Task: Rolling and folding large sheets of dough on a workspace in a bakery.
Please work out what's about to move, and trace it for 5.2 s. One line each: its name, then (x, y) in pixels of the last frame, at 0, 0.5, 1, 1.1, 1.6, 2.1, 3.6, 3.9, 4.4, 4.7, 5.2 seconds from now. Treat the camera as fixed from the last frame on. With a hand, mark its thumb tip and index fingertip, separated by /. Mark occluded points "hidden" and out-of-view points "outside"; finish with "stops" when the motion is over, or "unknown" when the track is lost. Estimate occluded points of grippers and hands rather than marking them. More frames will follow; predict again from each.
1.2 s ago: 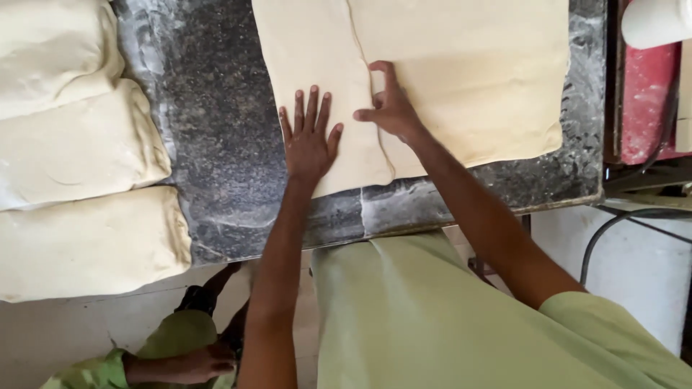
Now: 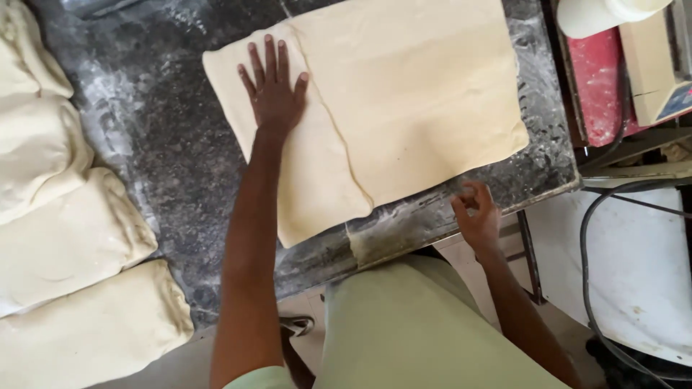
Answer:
large flat dough sheet: (373, 113) (373, 113) (350, 97) (346, 92) (345, 117) (331, 113) (343, 117) (342, 121) (337, 107) (335, 104) (337, 100)
left hand: (303, 74)/(278, 43) (385, 16)/outside (481, 3)/outside (485, 2)/outside (346, 32)/(359, 21) (304, 37)/(314, 20) (321, 82)/(312, 66) (315, 52)/(302, 21) (355, 186)/(349, 173) (363, 197)/(366, 186) (373, 131)/(380, 117)
right hand: (456, 200)/(466, 185) (490, 158)/(531, 133) (505, 123)/(501, 120) (498, 127)/(492, 127) (452, 186)/(440, 166) (374, 198)/(369, 175) (355, 95)/(351, 78) (319, 59)/(314, 19) (386, 178)/(381, 163) (382, 187)/(374, 181) (426, 156)/(437, 131)

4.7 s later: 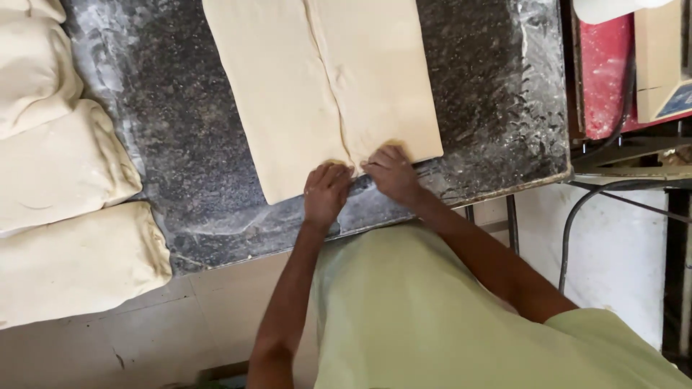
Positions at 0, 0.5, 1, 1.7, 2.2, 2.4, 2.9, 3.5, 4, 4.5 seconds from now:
large flat dough sheet: (328, 81) (330, 76) (343, 102) (308, 92) (303, 92) (295, 86) (298, 93) (295, 86) (287, 94) (294, 96)
left hand: (347, 182)/(351, 170) (364, 113)/(372, 100) (411, 56)/(423, 30) (251, 53)/(269, 46) (283, 30)/outside (286, 83)/(262, 34) (288, 203)/(308, 159) (191, 45)/(188, 18) (216, 5)/outside (282, 13)/outside
right hand: (369, 174)/(361, 167) (416, 147)/(431, 123) (417, 138)/(431, 131) (309, 194)/(304, 170) (282, 229)/(283, 203) (337, 191)/(339, 170) (363, 179)/(337, 164) (342, 45)/(350, 8) outside (290, 5)/outside

